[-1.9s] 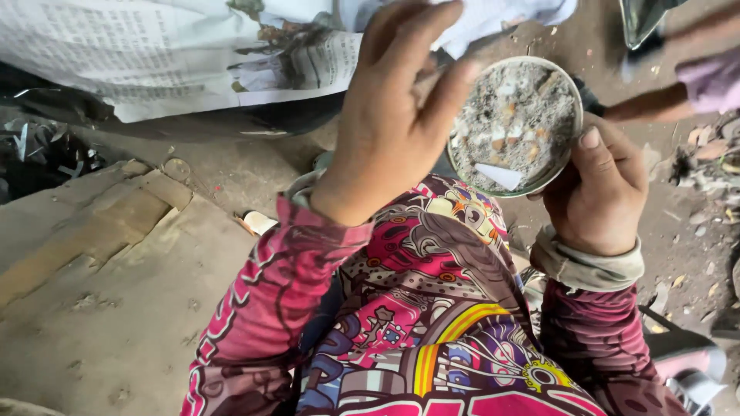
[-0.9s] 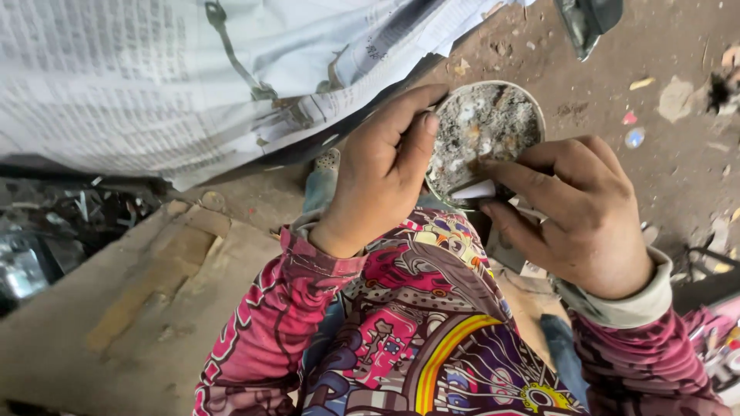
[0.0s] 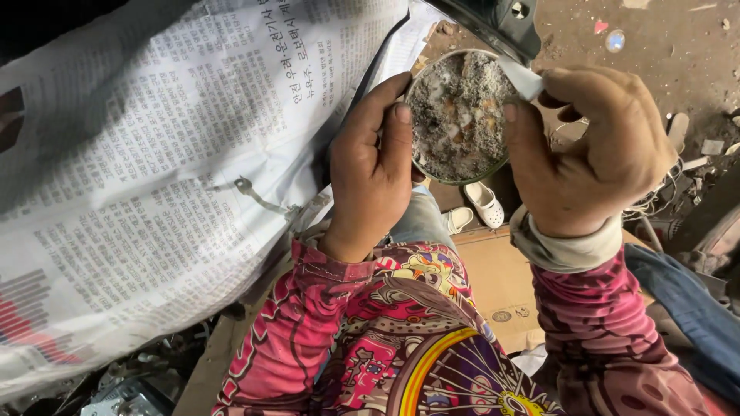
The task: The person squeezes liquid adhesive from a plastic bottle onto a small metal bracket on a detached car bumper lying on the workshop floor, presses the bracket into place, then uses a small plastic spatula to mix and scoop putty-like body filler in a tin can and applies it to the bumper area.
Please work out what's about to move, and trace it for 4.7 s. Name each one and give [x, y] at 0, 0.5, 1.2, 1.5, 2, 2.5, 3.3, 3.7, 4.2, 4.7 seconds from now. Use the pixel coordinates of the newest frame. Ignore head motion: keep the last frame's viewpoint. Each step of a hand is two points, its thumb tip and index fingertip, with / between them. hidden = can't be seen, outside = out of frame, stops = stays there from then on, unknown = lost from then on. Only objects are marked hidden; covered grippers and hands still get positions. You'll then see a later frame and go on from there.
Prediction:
small white plastic spatula: [523, 79] [500, 63] [497, 62] [492, 63] [486, 58] [496, 66] [499, 65] [486, 59] [487, 52] [499, 58]
right hand: [532, 109]/[555, 88] [505, 101]/[519, 84] [504, 98]/[514, 86] [500, 96]/[507, 88] [494, 92]/[503, 85] [501, 103]/[508, 92] [502, 96]/[509, 82] [485, 89]/[493, 83] [486, 80]/[498, 74] [506, 86]/[514, 77]

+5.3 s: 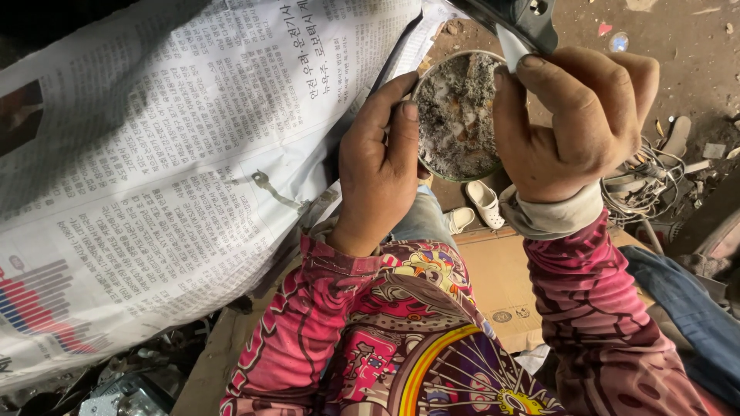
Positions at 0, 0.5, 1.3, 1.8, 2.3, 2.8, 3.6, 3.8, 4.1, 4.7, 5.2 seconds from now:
round tin can of gray powdery filler: [466, 116] [469, 116] [471, 115] [477, 135] [476, 148] [470, 151] [470, 161] [467, 162] [472, 170] [486, 174] [479, 172]
small white plastic spatula: [511, 47] [523, 54] [539, 62] [475, 150] [500, 163] [481, 133] [472, 155] [470, 157] [473, 165] [485, 170] [483, 166]
left hand: [412, 110]/[411, 79] [413, 109]/[413, 77] [416, 110]/[414, 79] [422, 128]/[421, 100] [433, 141]/[436, 110] [426, 142]/[429, 110] [462, 193]/[446, 189] [459, 189]/[444, 187] [483, 130]/[476, 124] [515, 50]/[502, 42] [498, 54]/[496, 47]
right hand: [523, 79]/[530, 67] [534, 79]/[538, 70] [547, 86]/[556, 73] [492, 158]/[512, 140] [473, 151]/[478, 134] [487, 150]/[493, 139] [516, 169]/[494, 144] [512, 170]/[492, 145] [512, 175]/[492, 151] [518, 174]/[496, 155] [522, 174]/[498, 154]

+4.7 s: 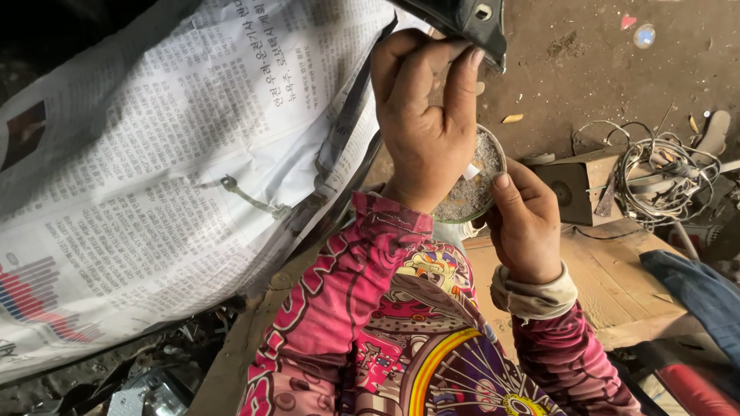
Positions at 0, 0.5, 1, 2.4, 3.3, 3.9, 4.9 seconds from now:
left hand: [477, 52]/[462, 45] [459, 57]/[456, 50] [435, 100]/[465, 49] [434, 91]/[456, 38] [437, 93]/[458, 45] [436, 99]/[469, 47] [430, 91]/[448, 37]

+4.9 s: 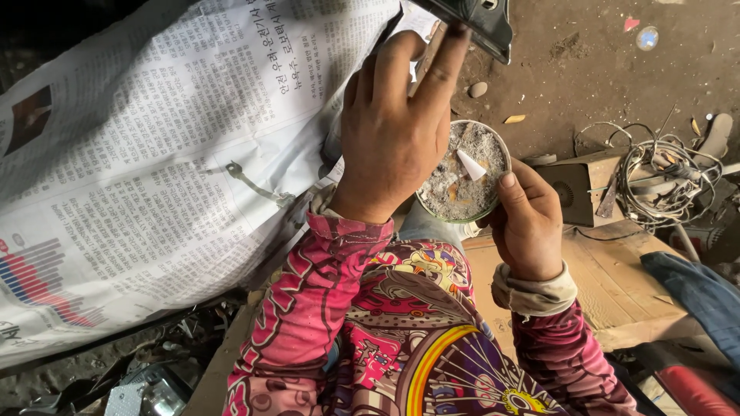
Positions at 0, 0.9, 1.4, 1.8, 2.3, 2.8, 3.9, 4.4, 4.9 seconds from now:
round tin can of gray powdery filler: [462, 171] [467, 174] [475, 184] [448, 191] [480, 129] [531, 36] hidden hidden [467, 5]
small white plastic spatula: [472, 165] [475, 168] [485, 176] [458, 184] [486, 118] [536, 23] hidden hidden outside
left hand: [436, 84]/[456, 29] [446, 90]/[476, 36] [416, 172]/[390, 154] [397, 203]/[418, 184] [427, 141]/[443, 126] [488, 52]/[489, 39] unknown
right hand: [510, 176]/[490, 157] [513, 179]/[492, 159] [528, 187]/[506, 165] [501, 191]/[483, 171] [554, 70]/[540, 71] outside outside outside outside

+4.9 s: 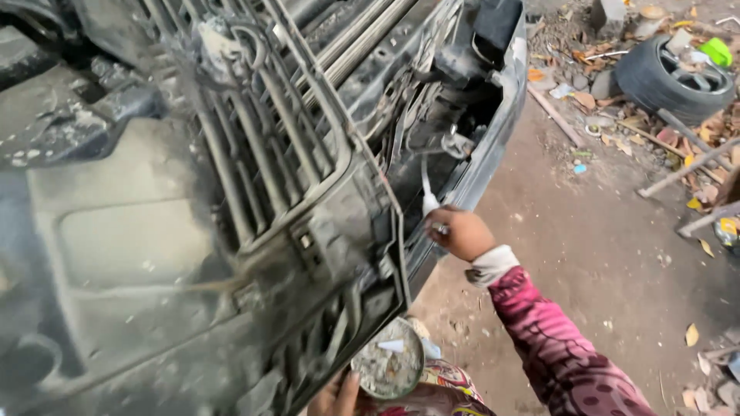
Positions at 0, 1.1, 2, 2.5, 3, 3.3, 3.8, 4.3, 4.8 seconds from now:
round tin can of gray powdery filler: [388, 358] outside outside outside outside stops
small white plastic spatula: [392, 346] outside outside outside outside stops
white plastic glue bottle with long nozzle: [431, 208] outside [411, 408] [411, 402] stops
left hand: [357, 400]/[354, 380] outside outside outside outside outside stops
right hand: [432, 234]/[428, 224] outside/[471, 390] [420, 412]/[425, 382] [419, 402]/[420, 372] [412, 401]/[418, 374] [414, 401]/[417, 372] [414, 398]/[416, 365] stops

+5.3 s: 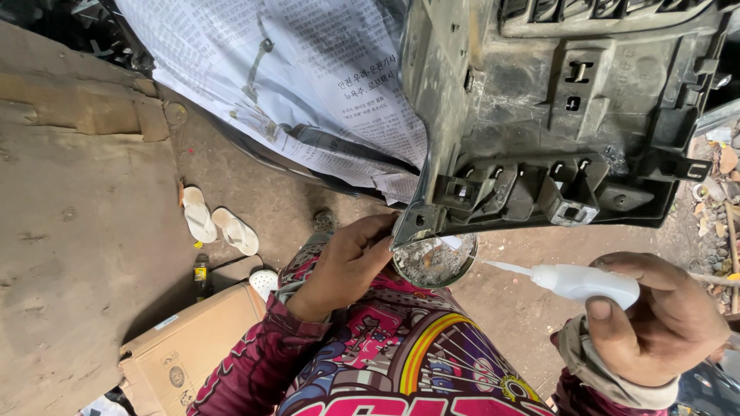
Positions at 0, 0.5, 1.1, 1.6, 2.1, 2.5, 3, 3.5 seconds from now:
round tin can of gray powdery filler: [434, 251] [435, 250] [433, 249] [429, 254] [409, 282] [385, 245] [367, 205] [362, 200]
small white plastic spatula: [451, 242] [451, 242] [450, 242] [442, 249] [420, 280] [397, 251] [375, 214] [369, 209]
white plastic glue bottle with long nozzle: [583, 283] [585, 281] [589, 282] [558, 319] [494, 358] [423, 397] [335, 313] [359, 318]
left hand: [397, 239]/[408, 221] [396, 240]/[408, 223] [393, 239]/[404, 222] [386, 237]/[399, 222] [376, 263]/[388, 257] [364, 212]/[383, 206] [356, 170]/[375, 181] [355, 167]/[365, 181]
right hand: [596, 288]/[620, 270] [600, 285]/[622, 268] [604, 287]/[623, 271] [579, 338]/[581, 316] [499, 380]/[513, 363] outside/[441, 415] [317, 316]/[355, 345] [336, 322]/[352, 347]

